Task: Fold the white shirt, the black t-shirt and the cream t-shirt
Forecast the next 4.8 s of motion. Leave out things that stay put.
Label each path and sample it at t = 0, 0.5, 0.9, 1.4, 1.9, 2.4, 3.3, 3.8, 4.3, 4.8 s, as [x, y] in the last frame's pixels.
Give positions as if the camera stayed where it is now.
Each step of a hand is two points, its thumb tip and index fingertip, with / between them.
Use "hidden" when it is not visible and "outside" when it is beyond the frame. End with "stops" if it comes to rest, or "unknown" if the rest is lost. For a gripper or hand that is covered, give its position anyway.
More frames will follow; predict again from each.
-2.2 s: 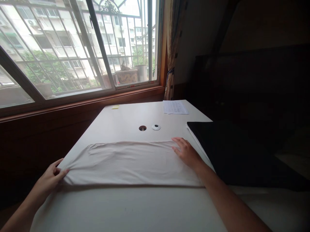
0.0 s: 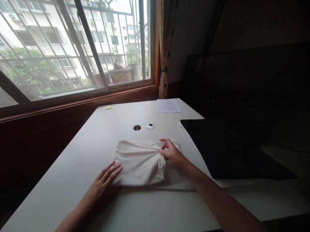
white shirt: [147, 164] [148, 165] [147, 164] [129, 165] [128, 163] [128, 163] [130, 160] [134, 164] [137, 164] [138, 163]
left hand: [118, 185]/[122, 168] [119, 184]/[124, 172] [109, 178]/[116, 173] [82, 183]/[89, 176] [137, 184]/[135, 173] [132, 180]/[135, 177] [130, 172]/[135, 169] [152, 186]/[156, 183] [153, 185]/[161, 180] [165, 227]/[176, 202]
right hand: [160, 151]/[160, 141] [158, 153]/[159, 142] [159, 154]/[156, 145] [139, 151]/[139, 142] [134, 144]/[134, 138] [136, 145]/[135, 142] [134, 130]/[136, 131] [151, 145]/[152, 140] [155, 142]/[153, 138] [157, 145]/[155, 140]

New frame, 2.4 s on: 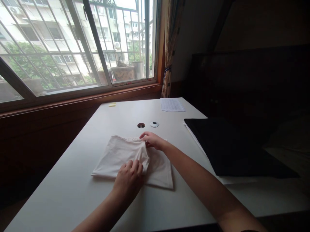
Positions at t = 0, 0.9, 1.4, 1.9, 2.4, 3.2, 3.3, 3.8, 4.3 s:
white shirt: [133, 159] [137, 155] [138, 160] [143, 160] [144, 160] [144, 161] [144, 161] [147, 153] [144, 155]
left hand: [139, 174]/[141, 172] [139, 166]/[145, 163] [158, 180]/[163, 178] [161, 179]/[168, 175] [172, 218]/[183, 195] [168, 192]/[171, 177] [168, 186]/[171, 178] [163, 175]/[168, 168] [125, 155]/[135, 151]
right hand: [141, 142]/[141, 139] [141, 127]/[143, 128] [156, 142]/[157, 137] [160, 139]/[158, 135] [162, 142]/[160, 137] [161, 144]/[159, 141] [161, 144]/[160, 142] [167, 140]/[163, 138] [166, 148]/[162, 144]

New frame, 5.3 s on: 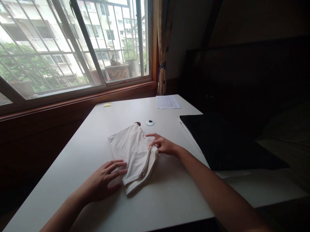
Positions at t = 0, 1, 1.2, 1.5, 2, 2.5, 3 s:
white shirt: [134, 155] [135, 152] [135, 151] [136, 157] [141, 170] [143, 169] [141, 165]
left hand: [119, 182]/[128, 171] [132, 172]/[138, 170] [132, 173]/[137, 170] [114, 165]/[118, 159] [119, 139]/[116, 135] [136, 150]/[141, 145] [127, 140]/[128, 133]
right hand: [153, 152]/[149, 150] [151, 146]/[149, 142] [151, 145]/[150, 141] [162, 142]/[159, 135] [148, 131]/[148, 127] [146, 139]/[145, 140] [152, 137]/[150, 133]

